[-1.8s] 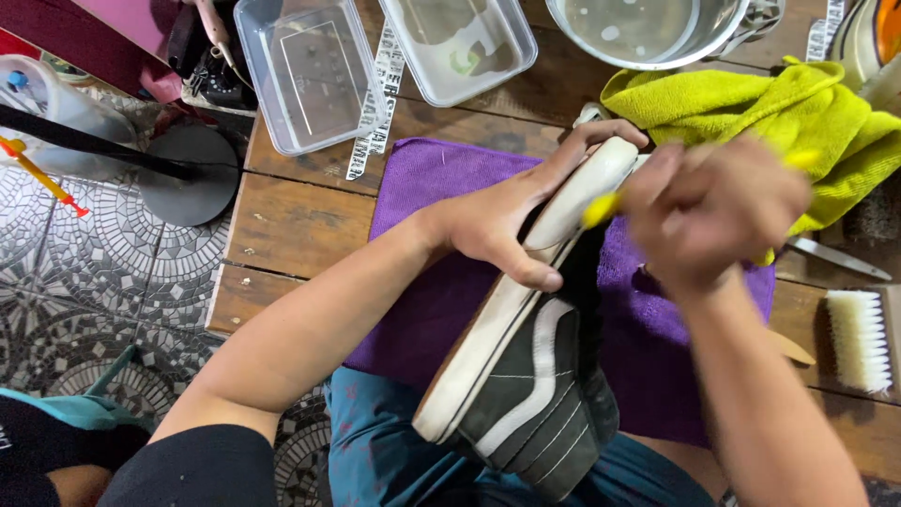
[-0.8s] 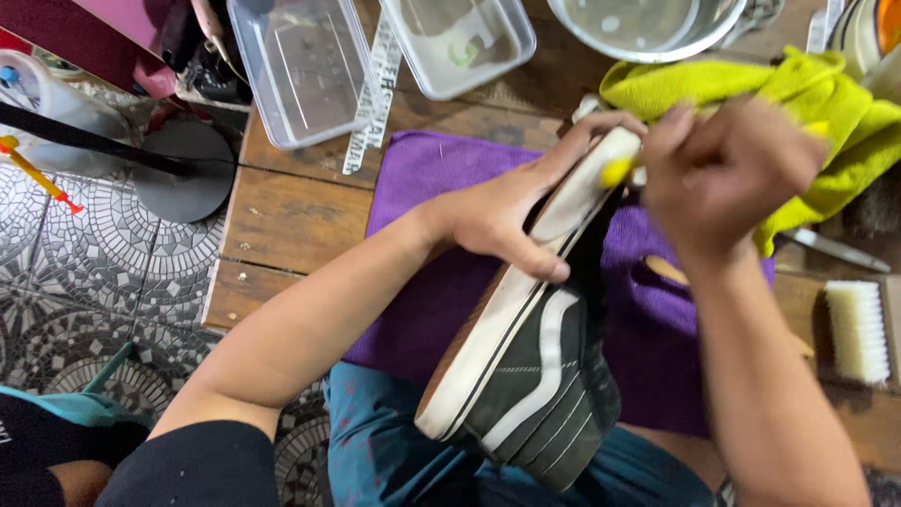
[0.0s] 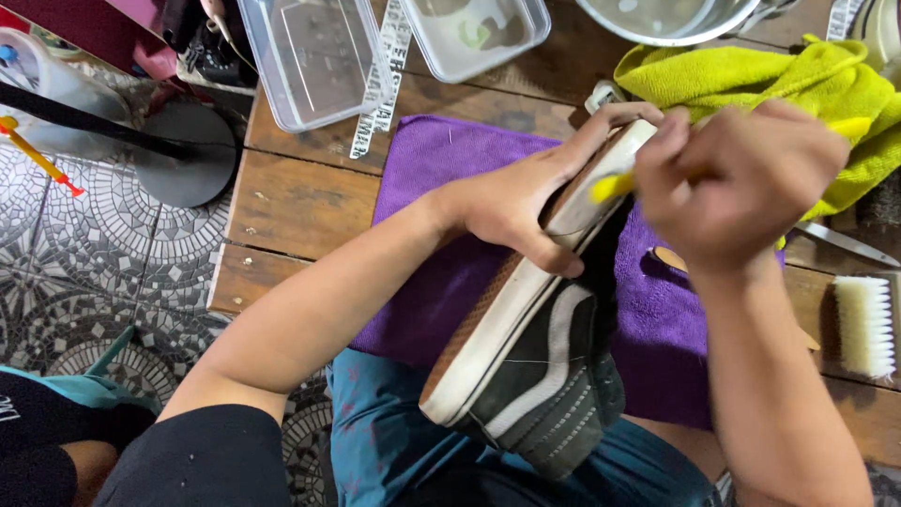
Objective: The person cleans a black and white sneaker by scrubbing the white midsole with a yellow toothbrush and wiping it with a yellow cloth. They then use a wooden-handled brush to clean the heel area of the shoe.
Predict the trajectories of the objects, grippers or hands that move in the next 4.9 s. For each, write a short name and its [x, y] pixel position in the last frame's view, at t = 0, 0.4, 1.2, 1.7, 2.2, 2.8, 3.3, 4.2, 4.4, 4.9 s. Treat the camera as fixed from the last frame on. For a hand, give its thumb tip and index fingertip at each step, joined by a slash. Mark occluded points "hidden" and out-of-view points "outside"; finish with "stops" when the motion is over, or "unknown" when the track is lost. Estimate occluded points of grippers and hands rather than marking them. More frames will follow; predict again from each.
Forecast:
yellow toothbrush: [726, 156] [727, 156] [705, 184] [684, 190] [691, 189] [729, 137] [733, 144] [697, 186] [682, 202] [679, 198]
left hand: [576, 280]/[657, 124] [576, 279]/[656, 121] [574, 283]/[651, 119] [571, 282]/[651, 122] [573, 284]/[656, 125] [576, 279]/[643, 111] [579, 282]/[654, 120] stops
right hand: [665, 119]/[690, 196] [656, 125]/[676, 200] [650, 127]/[660, 201] [639, 134]/[653, 203] [639, 137]/[659, 203] [669, 109]/[670, 178] [683, 106]/[690, 172] [658, 141]/[662, 213] stops

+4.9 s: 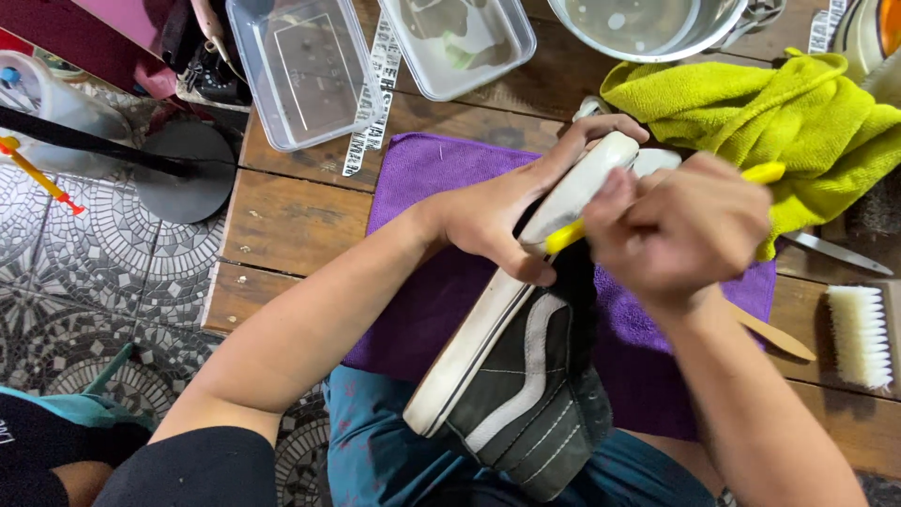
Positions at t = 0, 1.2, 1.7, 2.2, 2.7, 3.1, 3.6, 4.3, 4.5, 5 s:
yellow toothbrush: [663, 206] [690, 163] [690, 171] [697, 156] [700, 146] [688, 160] [679, 168] [781, 53] [748, 26] [701, 22]
left hand: [558, 282]/[637, 134] [554, 279]/[638, 126] [552, 283]/[635, 133] [552, 274]/[633, 127] [553, 275]/[634, 126] [551, 273]/[630, 123] [549, 279]/[623, 121] [555, 282]/[632, 130] [550, 281]/[628, 123] [554, 281]/[621, 124]
right hand: [642, 150]/[645, 220] [678, 104]/[674, 176] [681, 109]/[678, 182] [684, 98]/[682, 168] [682, 97]/[687, 163] [665, 112]/[667, 180] [662, 112]/[664, 182] [773, 61]/[787, 32] [743, 23]/[738, 4] [712, 44]/[680, 9]

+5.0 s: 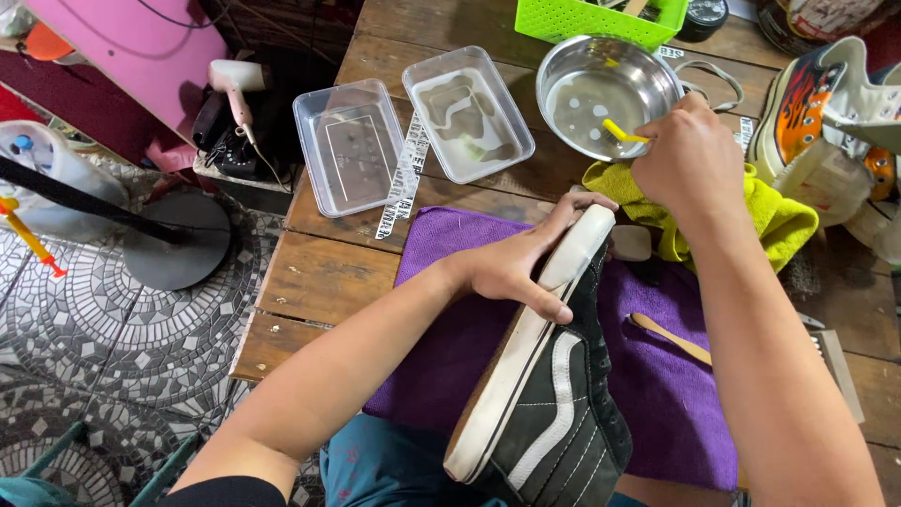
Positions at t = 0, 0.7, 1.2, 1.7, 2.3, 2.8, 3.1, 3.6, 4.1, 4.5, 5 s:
black and white high-top sneaker: [549, 377] [548, 379] [550, 376] [549, 369] [557, 355] [556, 358] [557, 352] [559, 348] [556, 351] stops
yellow toothbrush: [653, 142] [684, 159] [708, 173] [657, 228] [674, 223] [682, 229] [678, 224] [669, 216] [670, 217] [663, 206] [669, 209]
right hand: [663, 157]/[637, 132] [676, 166]/[667, 135] [695, 132]/[682, 186] [633, 189]/[668, 249] [629, 203]/[637, 248] [648, 212]/[650, 260] [650, 198]/[658, 247] [647, 189]/[665, 233] [643, 186]/[656, 227] [639, 183]/[653, 227] [649, 182]/[663, 225]

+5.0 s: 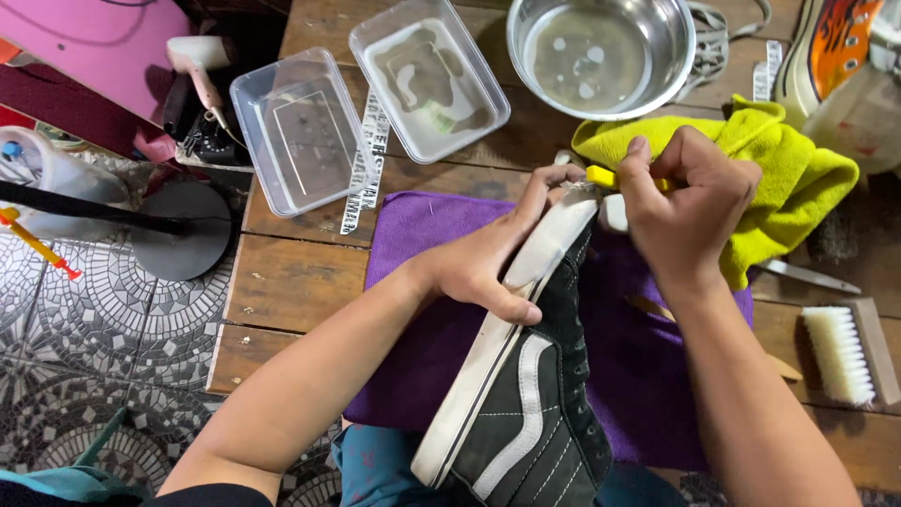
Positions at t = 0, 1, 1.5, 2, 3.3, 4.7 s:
yellow toothbrush: [663, 184] [628, 234] [636, 231] [644, 230] [646, 244] [650, 210]
right hand: [639, 151]/[655, 204] [573, 201]/[611, 257] [582, 194]/[618, 247] [586, 200]/[622, 248] [600, 202]/[629, 250] [623, 159]/[638, 216]

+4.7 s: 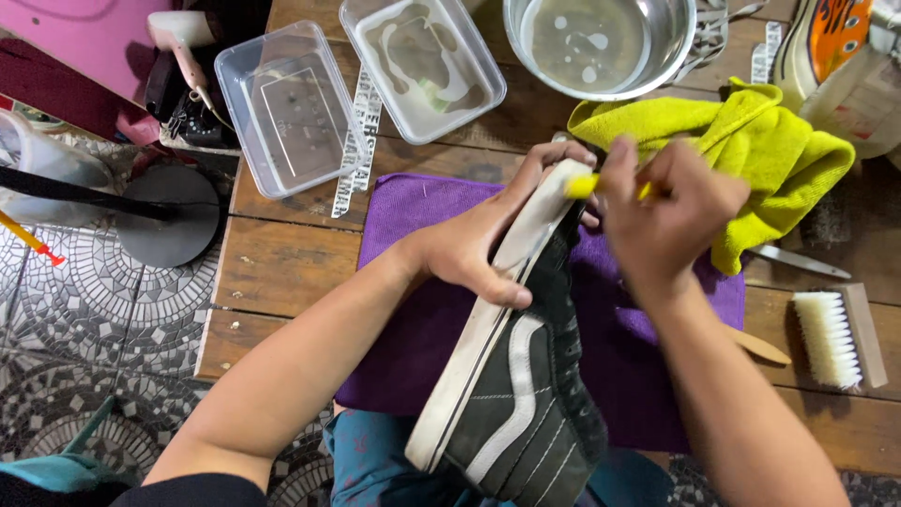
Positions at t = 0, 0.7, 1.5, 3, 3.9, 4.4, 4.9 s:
yellow toothbrush: [650, 190] [648, 191] [642, 204] [667, 168] [651, 174] [638, 191] [618, 221]
right hand: [624, 138]/[638, 197] [618, 145]/[633, 205] [609, 155]/[632, 214] [631, 126]/[655, 184] [621, 132]/[641, 190] [599, 149]/[620, 207] [578, 176]/[612, 243]

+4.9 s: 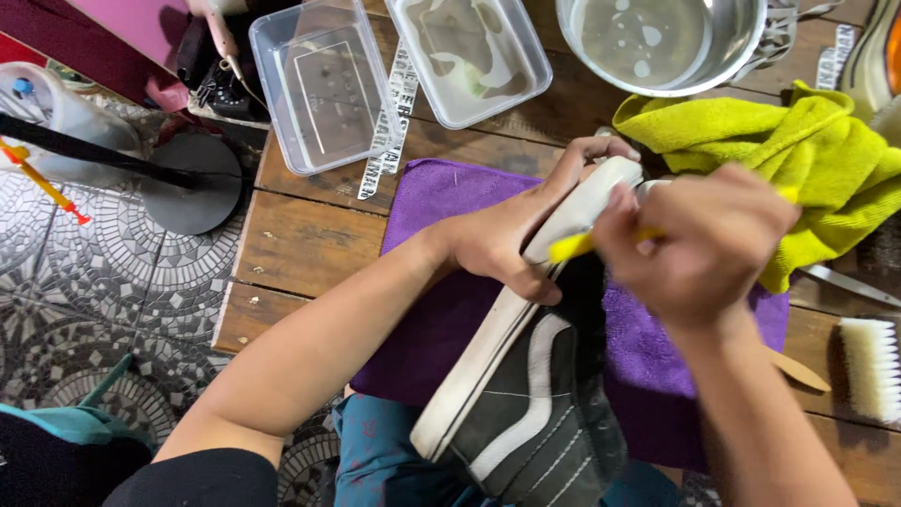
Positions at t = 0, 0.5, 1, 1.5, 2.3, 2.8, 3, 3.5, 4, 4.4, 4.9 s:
yellow toothbrush: [670, 225] [662, 238] [662, 241] [678, 235] [720, 168] [826, 166] [825, 171] [753, 266] [775, 290] stops
yellow microfiber cloth: [781, 152] [781, 152] [781, 152] [781, 152] [781, 152] [781, 152] [781, 152] [781, 152] [787, 165] [848, 133] [813, 187]
left hand: [559, 306]/[628, 156] [562, 308]/[628, 157] [559, 306]/[630, 154] [562, 305]/[630, 154] [563, 302]/[628, 150] [563, 280]/[640, 136] [565, 269]/[643, 129] [569, 280]/[645, 136] [564, 282]/[648, 145] [552, 204]/[662, 163] [561, 189]/[662, 155]
right hand: [631, 174]/[660, 248] [623, 194]/[643, 265] [643, 185]/[654, 254] [666, 167]/[674, 241] [685, 142]/[695, 197] [720, 97]/[742, 176] [693, 111]/[729, 183] [677, 233]/[684, 232] [803, 131]/[867, 127] [888, 133]/outside [736, 168]/[733, 122]

